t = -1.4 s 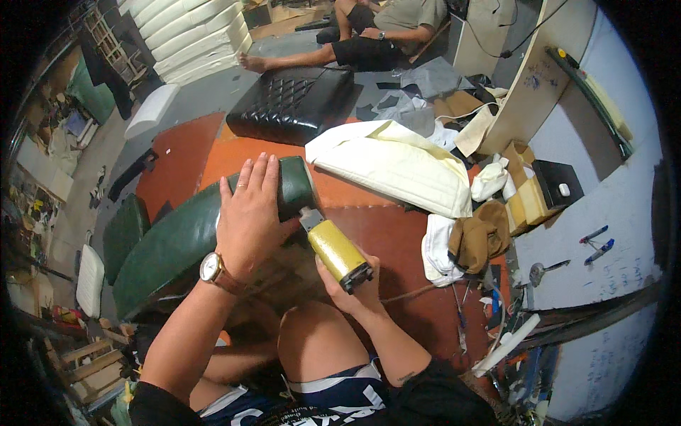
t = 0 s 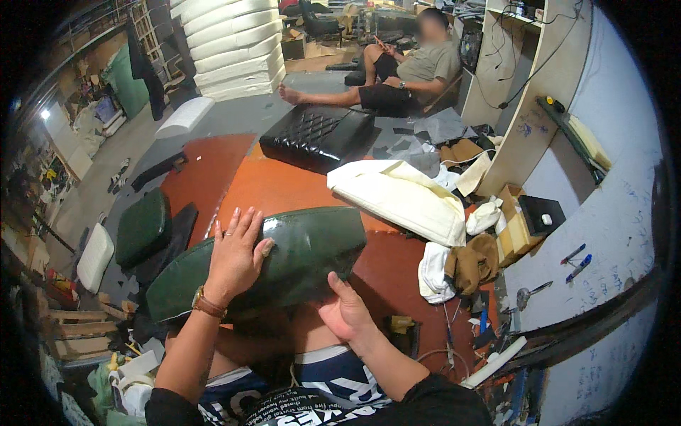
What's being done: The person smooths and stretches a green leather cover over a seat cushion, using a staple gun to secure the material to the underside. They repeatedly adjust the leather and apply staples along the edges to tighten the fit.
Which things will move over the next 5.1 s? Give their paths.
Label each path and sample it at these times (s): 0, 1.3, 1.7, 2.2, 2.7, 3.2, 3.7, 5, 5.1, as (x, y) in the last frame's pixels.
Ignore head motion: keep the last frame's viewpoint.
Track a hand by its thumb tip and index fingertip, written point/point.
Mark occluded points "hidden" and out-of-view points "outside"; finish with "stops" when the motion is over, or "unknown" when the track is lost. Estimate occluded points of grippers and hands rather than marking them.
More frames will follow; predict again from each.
green leather seat cushion: (271, 261) (266, 273) (269, 277) (255, 245) (252, 237) (251, 242) (248, 243) (264, 255) (265, 255)
yellow pneumatic staple gun: (402, 328) (402, 328) (404, 327) (405, 327) (341, 259) (351, 248) (345, 247) (316, 287) (314, 288)
left hand: (265, 242)/(256, 214) (322, 301)/(321, 313) (320, 309)/(322, 294) (312, 264)/(308, 244) (307, 257)/(306, 233) (314, 258)/(310, 241) (289, 258)/(308, 269) (306, 273)/(307, 275) (308, 273)/(304, 276)
right hand: (333, 274)/(322, 262) (330, 305)/(324, 297) (382, 303)/(382, 307) (390, 343)/(413, 330) (331, 281)/(336, 272) (342, 271)/(347, 259) (344, 271)/(350, 257) (306, 303)/(311, 297) (303, 305)/(309, 298)

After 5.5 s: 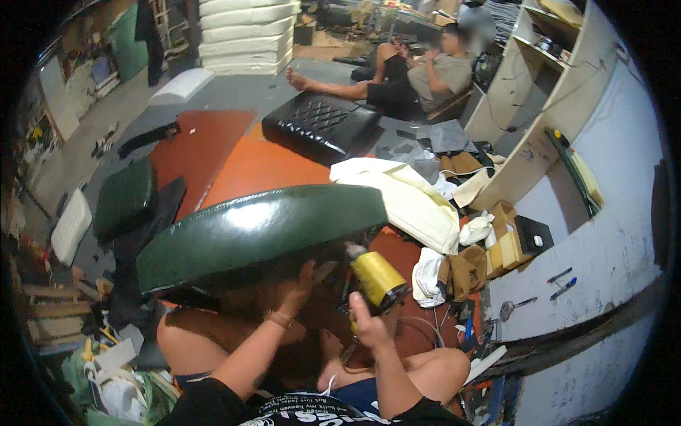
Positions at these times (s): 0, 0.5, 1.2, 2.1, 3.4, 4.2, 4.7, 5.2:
green leather seat cushion: (261, 240) (264, 241) (246, 243) (274, 254) (278, 321) (297, 236) (277, 250) (254, 268)
yellow pneumatic staple gun: (377, 278) (393, 271) (364, 277) hidden hidden hidden (406, 299) (406, 299)
left hand: (314, 281)/(303, 268) (341, 268)/(336, 267) (307, 285)/(308, 273) (192, 255)/(166, 229) (194, 388)/(187, 365) (216, 276)/(216, 243) (174, 175)/(179, 193) (162, 275)/(175, 281)
right hand: (352, 293)/(362, 277) (375, 282)/(381, 267) (351, 292)/(354, 283) (393, 228)/(415, 194) (416, 332)/(430, 302) (402, 246)/(411, 240) (361, 338)/(357, 316) (373, 220)/(364, 223)

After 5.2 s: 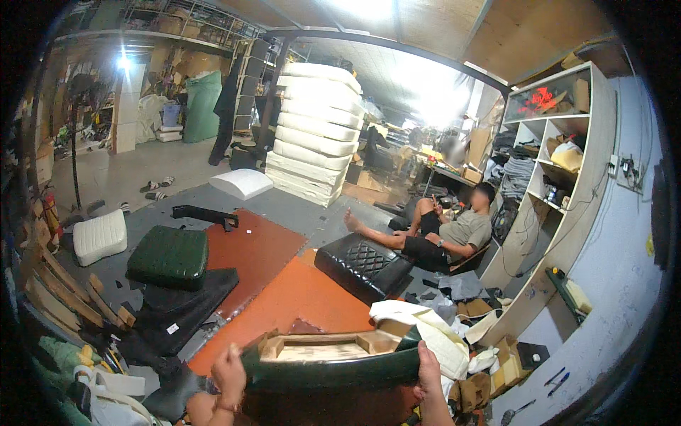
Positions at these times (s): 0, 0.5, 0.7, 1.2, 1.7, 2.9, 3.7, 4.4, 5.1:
green leather seat cushion: (330, 364) (332, 322) (325, 337) (339, 356) (352, 378) (345, 381) (377, 395) (369, 410) (368, 410)
left hand: (233, 347)/(238, 355) (284, 389)/(259, 356) (282, 355)/(271, 307) (280, 351)/(302, 335) (315, 418)/(328, 399) (306, 392)/(328, 391) (399, 351)/(387, 354) outside/(414, 409) outside/(417, 411)
right hand: (425, 341)/(414, 344) (427, 304)/(420, 295) (419, 340)/(420, 332) (414, 361)/(416, 352) (434, 382)/(431, 382) (370, 401)/(350, 408) (419, 400)/(401, 390) outside outside

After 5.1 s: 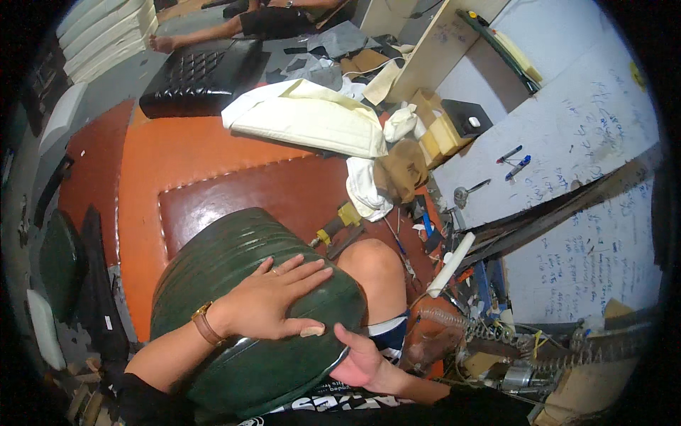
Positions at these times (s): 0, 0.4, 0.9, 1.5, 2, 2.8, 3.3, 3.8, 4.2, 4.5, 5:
green leather seat cushion: (255, 311) (255, 311) (261, 311) (236, 305) (205, 302) (182, 322) (183, 321) (179, 317) (188, 318) (195, 312) (189, 319)
yellow pneumatic staple gun: (346, 216) (346, 216) (346, 216) (346, 216) (344, 215) (356, 234) stops
left hand: (319, 335)/(324, 274) (310, 350)/(332, 300) (298, 366)/(313, 322) (167, 330)/(137, 307) (127, 316)/(117, 299) (167, 355)/(204, 348) (200, 359)/(232, 367) (210, 360)/(240, 364) (213, 373)/(246, 381) (180, 363)/(210, 351) (193, 376)/(218, 371)
right hand: (340, 329)/(308, 320) (323, 339)/(298, 330) (328, 358)/(320, 361) (322, 254)/(332, 247) (319, 236)/(343, 213) (272, 292)/(229, 285) (234, 260)/(212, 259) (202, 283)/(182, 303) (224, 315)/(215, 328) (250, 318)/(246, 317) (234, 322)/(237, 332)

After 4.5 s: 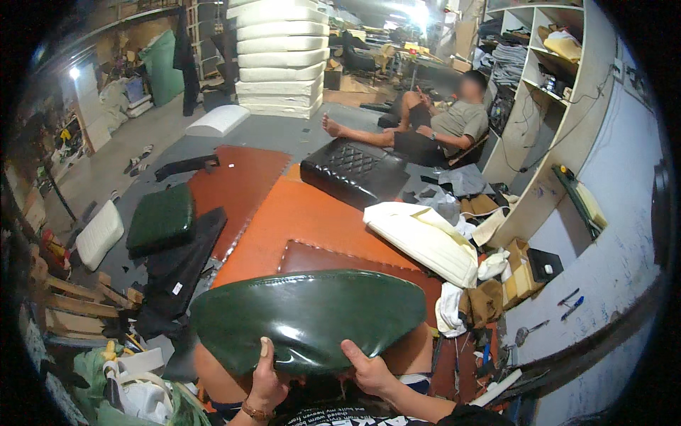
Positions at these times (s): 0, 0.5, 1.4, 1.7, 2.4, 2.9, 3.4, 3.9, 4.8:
green leather seat cushion: (309, 319) (308, 318) (310, 320) (322, 317) (327, 317) (312, 328) (309, 326) (310, 335) (317, 359)
left hand: (270, 342)/(299, 349) (278, 353)/(295, 364) (298, 362)/(308, 369) (268, 338)/(270, 317) (285, 319)/(277, 276) (302, 387)/(313, 388) (282, 359)/(298, 376) (292, 376)/(302, 381) (296, 396)/(296, 385)
right hand: (346, 343)/(335, 347) (338, 337)/(329, 348) (352, 344)/(340, 350) (387, 335)/(363, 323) (379, 315)/(362, 304) (382, 352)/(372, 340) (345, 352)/(338, 354) (348, 367)/(346, 369) (345, 388)/(347, 381)

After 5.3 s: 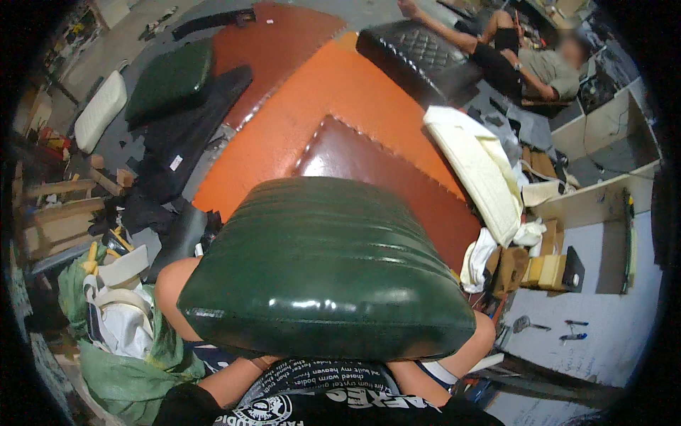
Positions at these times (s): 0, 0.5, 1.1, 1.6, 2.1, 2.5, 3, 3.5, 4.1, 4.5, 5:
green leather seat cushion: (325, 275) (342, 258) (332, 265) (325, 269) (333, 269) (327, 256) (331, 259) (334, 261) (338, 264) (342, 224) (336, 243)
left hand: (306, 327)/(308, 312) (334, 301)/(337, 287) (337, 300)/(340, 286) (337, 302)/(340, 288) (336, 305)/(340, 291) (326, 302)/(329, 288) (315, 305)/(318, 291) (308, 307)/(312, 292) (300, 304)/(304, 289) (315, 263)/(316, 259) (281, 288)/(282, 273)
right hand: (359, 320)/(364, 311) (358, 370)/(354, 355) (354, 309)/(359, 236) (336, 328)/(321, 246) (373, 330)/(385, 253) (366, 345)/(376, 188) (447, 308)/(475, 170) (455, 324)/(492, 231) (451, 293)/(466, 274) (500, 213)/(482, 230) (488, 255)/(486, 262)

